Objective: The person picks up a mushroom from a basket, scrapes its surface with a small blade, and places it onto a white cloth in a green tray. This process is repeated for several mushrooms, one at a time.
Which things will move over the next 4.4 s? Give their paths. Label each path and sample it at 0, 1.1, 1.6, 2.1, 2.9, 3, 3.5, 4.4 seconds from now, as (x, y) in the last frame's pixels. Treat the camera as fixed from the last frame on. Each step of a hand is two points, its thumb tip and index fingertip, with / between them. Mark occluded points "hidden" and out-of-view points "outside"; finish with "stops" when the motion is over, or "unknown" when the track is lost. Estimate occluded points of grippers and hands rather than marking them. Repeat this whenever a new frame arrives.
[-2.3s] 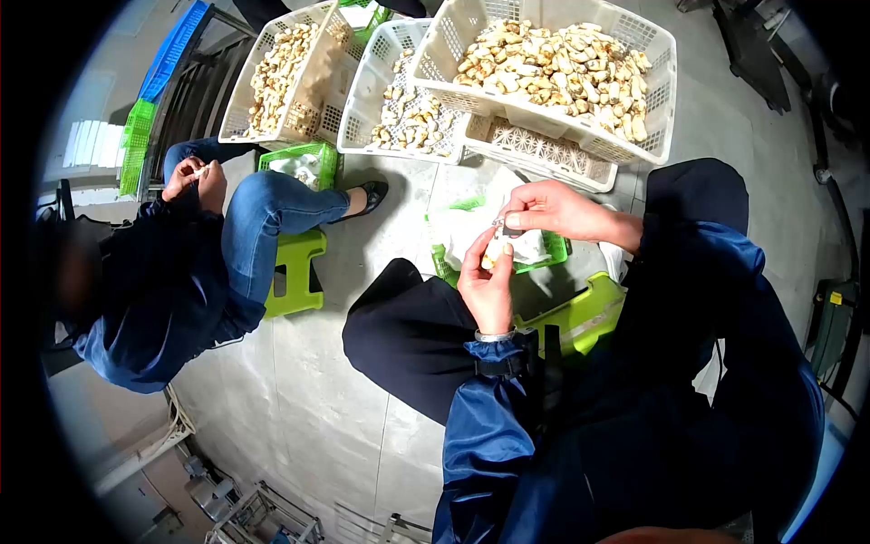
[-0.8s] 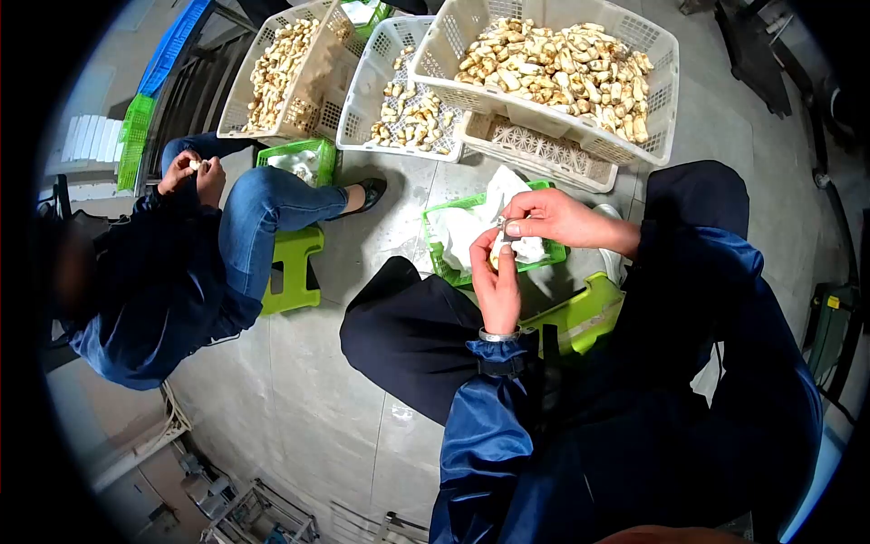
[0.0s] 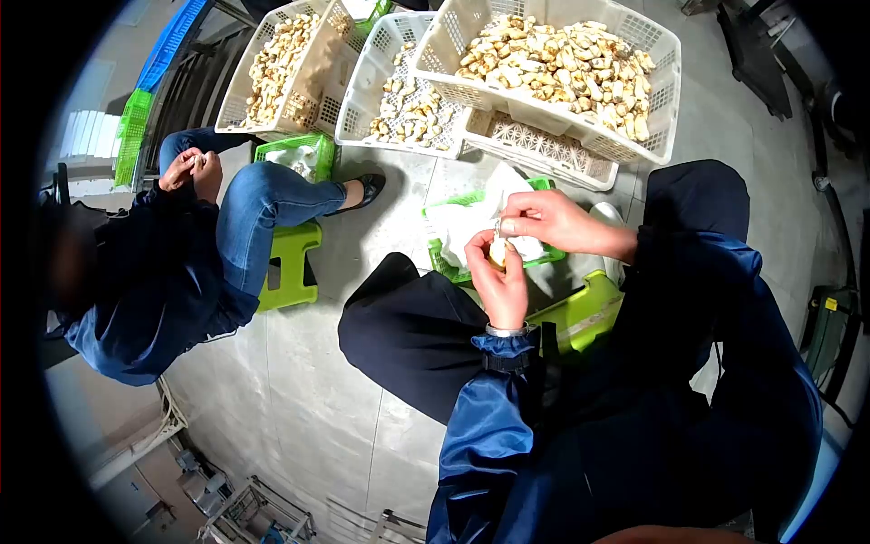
left hand: (511, 242)/(494, 230) (506, 241)/(494, 228) (507, 242)/(491, 227) (500, 237)/(490, 217) (506, 242)/(475, 218) (507, 241)/(473, 218) (509, 240)/(477, 215) (495, 236)/(490, 220)

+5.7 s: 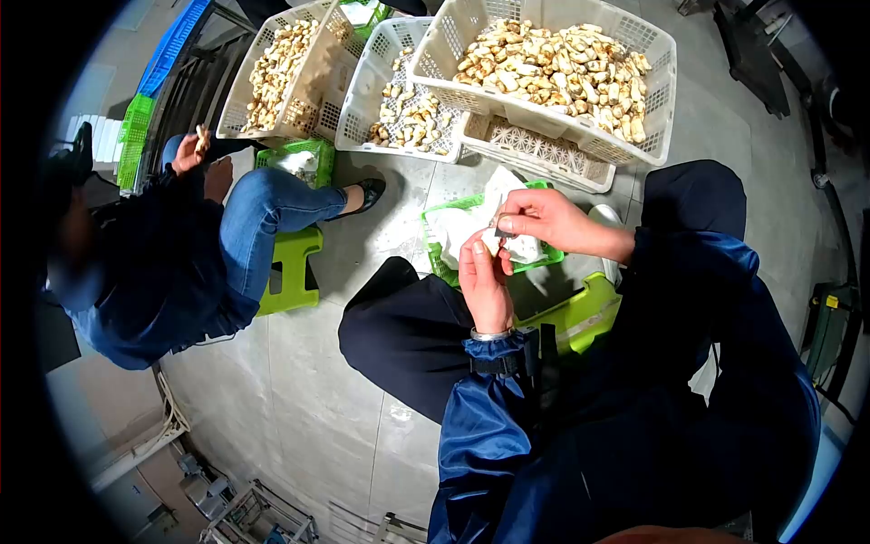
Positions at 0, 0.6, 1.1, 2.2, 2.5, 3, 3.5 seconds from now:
small metal blade: (503, 233) (490, 247) (415, 143) hidden hidden hidden hidden
left hand: (475, 239)/(487, 226) (453, 250)/(485, 244) (466, 242)/(479, 234) (489, 240)/(486, 246) (496, 235)/(517, 242) (501, 241)/(508, 238) (508, 244)/(509, 237)
right hand: (503, 219)/(512, 225) (491, 228)/(489, 240) (423, 131)/(422, 136) (596, 57)/(605, 66) (603, 58)/(612, 66) stops

